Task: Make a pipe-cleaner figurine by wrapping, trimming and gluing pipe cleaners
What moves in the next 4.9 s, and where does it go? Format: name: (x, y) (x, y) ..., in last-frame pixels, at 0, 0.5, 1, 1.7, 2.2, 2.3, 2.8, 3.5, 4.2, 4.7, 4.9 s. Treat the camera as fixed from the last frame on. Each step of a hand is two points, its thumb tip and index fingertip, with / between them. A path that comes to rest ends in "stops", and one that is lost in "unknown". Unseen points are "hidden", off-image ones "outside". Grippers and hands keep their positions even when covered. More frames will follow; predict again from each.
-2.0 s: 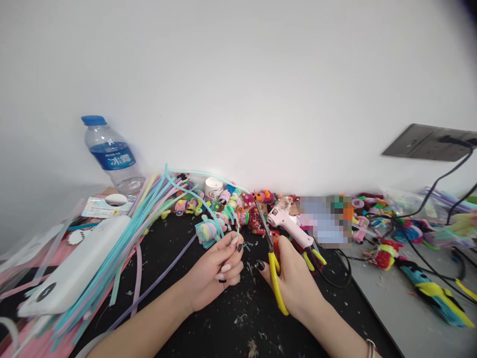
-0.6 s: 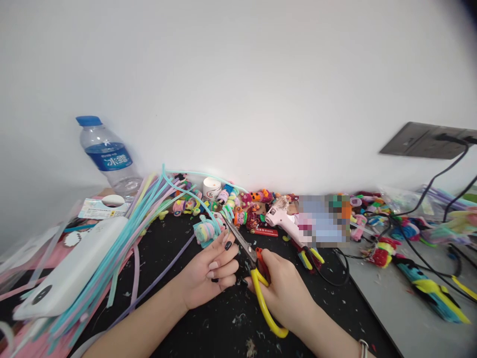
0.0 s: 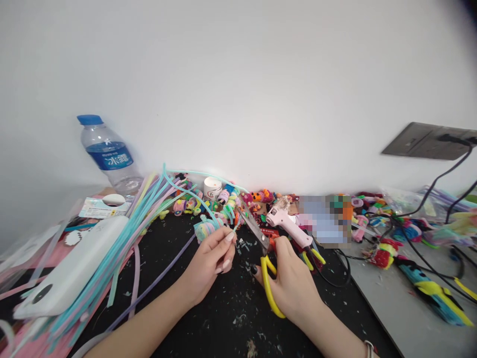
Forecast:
red and yellow scissors: (267, 250) (267, 258) (263, 259) (268, 255) (266, 259) (268, 256) (266, 259) (275, 245) (269, 262) (294, 240) (283, 244)
short light-blue pipe cleaner piece: (236, 229) (226, 223) (234, 230) (228, 226) (228, 225) (226, 224) (228, 227) (231, 229) (255, 269) (260, 267) (259, 269)
left hand: (233, 234)/(235, 244) (226, 229)/(229, 241) (234, 236)/(231, 249) (222, 231)/(214, 240) (220, 232)/(210, 241) (217, 231)/(208, 239) (223, 234)/(216, 244) (228, 232)/(224, 245) (254, 274)/(243, 290) (255, 275)/(246, 289) (255, 275)/(250, 290)
right hand: (262, 266)/(271, 257) (263, 270)/(274, 267) (258, 271)/(275, 273) (266, 270)/(278, 267) (263, 274)/(278, 270) (264, 272)/(278, 270) (262, 272)/(278, 273) (270, 258)/(279, 252) (252, 272)/(264, 263) (272, 244)/(276, 243) (263, 252)/(269, 247)

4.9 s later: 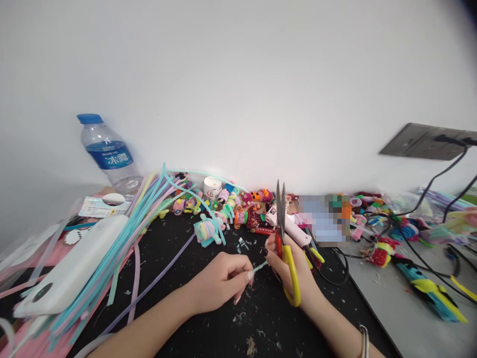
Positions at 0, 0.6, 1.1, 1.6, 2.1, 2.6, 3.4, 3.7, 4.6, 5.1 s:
red and yellow scissors: (282, 243) (272, 258) (275, 251) (263, 258) (255, 268) (251, 270) (251, 268) (256, 264) (250, 271) (259, 261)
short light-blue pipe cleaner piece: (259, 267) (255, 285) (253, 267) (234, 233) (227, 231) (224, 231) (225, 232) stops
left hand: (255, 273)/(250, 288) (257, 279)/(251, 292) (256, 267)/(249, 278) (235, 234)/(234, 245) (228, 231)/(227, 248) (226, 230)/(225, 245) (224, 229)/(224, 245) (225, 231)/(226, 245) (228, 234)/(227, 250) (227, 231)/(227, 246)
right hand: (263, 251)/(268, 245) (256, 260)/(259, 255) (261, 259)/(267, 252) (259, 267)/(270, 268) (254, 276)/(264, 281) (249, 281)/(257, 287) (247, 276)/(258, 284) (247, 281)/(259, 280) (244, 288)/(256, 288) (248, 280)/(260, 279)

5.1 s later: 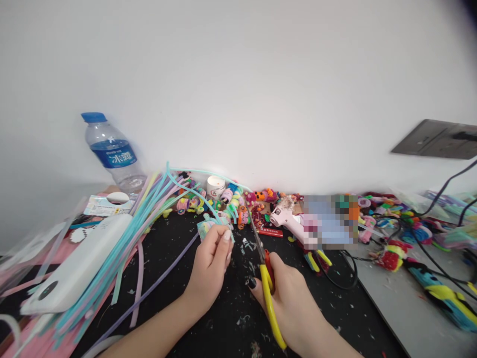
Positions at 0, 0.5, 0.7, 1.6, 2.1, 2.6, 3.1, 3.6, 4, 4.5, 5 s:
red and yellow scissors: (264, 263) (255, 272) (254, 273) (252, 276) (253, 277) (253, 277) (253, 278) (254, 276) (254, 276) (259, 275) (259, 273)
right hand: (252, 282)/(265, 282) (252, 293)/(262, 287) (251, 294)/(260, 289) (249, 298)/(256, 292) (246, 303)/(256, 290) (248, 302)/(256, 293) (249, 301)/(256, 296) (249, 294)/(258, 294) (249, 295)/(259, 294) (253, 287)/(266, 293) (253, 290)/(266, 294)

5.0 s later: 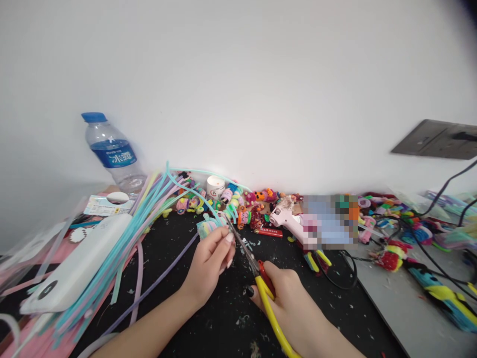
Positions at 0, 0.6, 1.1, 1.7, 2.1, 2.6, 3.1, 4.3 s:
red and yellow scissors: (259, 272) (269, 264) (291, 248) (278, 251) stops
short light-blue pipe cleaner piece: (232, 236) (224, 234) (250, 258) (251, 265) (256, 263) (256, 263) (255, 258) (224, 236)
left hand: (234, 234)/(229, 253) (218, 225)/(217, 242) (240, 254)/(229, 269) (257, 275)/(253, 270) (250, 255)/(242, 272) (254, 257)/(250, 263) (251, 252)/(245, 261) (224, 225)/(223, 235)
right hand: (253, 289)/(265, 294) (261, 274)/(275, 286) (264, 255)/(271, 260) (253, 265)/(260, 262) (259, 261)/(263, 259) (259, 258)/(264, 255) (260, 259)/(263, 254) (275, 256)/(277, 241)

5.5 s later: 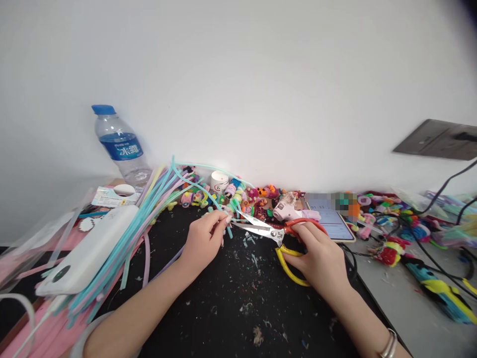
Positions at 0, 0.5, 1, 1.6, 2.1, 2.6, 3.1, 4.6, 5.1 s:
right hand: (285, 245)/(288, 230) (288, 243)/(288, 229) (290, 243)/(288, 229) (288, 247)/(287, 233) (288, 250)/(287, 235) (289, 252)/(289, 238) (289, 252)/(288, 236) (288, 253)/(285, 239) (291, 253)/(288, 244)

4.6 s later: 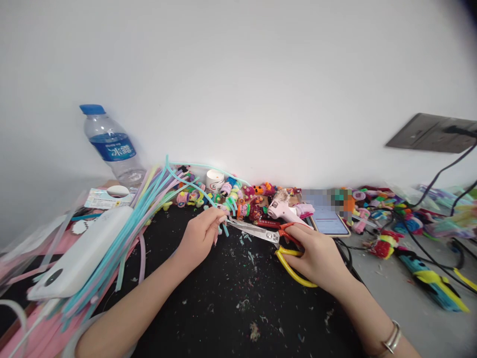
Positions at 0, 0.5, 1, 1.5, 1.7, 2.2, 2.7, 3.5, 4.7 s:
red and yellow scissors: (279, 241) (280, 242) (285, 234) (255, 260) stops
short light-blue pipe cleaner piece: (225, 228) (225, 228) (216, 220) (239, 226) (251, 251) (244, 236) (255, 258) (256, 246) (257, 242)
left hand: (222, 217)/(228, 224) (222, 218)/(227, 225) (214, 213)/(216, 221) (228, 226)/(226, 237) (245, 248)/(244, 257) (239, 235)/(235, 247) (250, 255)/(253, 264) (244, 244)/(253, 248) (250, 246)/(254, 250)
right hand: (283, 249)/(281, 236) (287, 249)/(284, 240) (288, 243)/(289, 233) (270, 261)/(265, 238) (256, 262)/(253, 252) (276, 241)/(273, 248) (263, 254)/(264, 269) (269, 247)/(257, 246) (264, 248)/(260, 255)

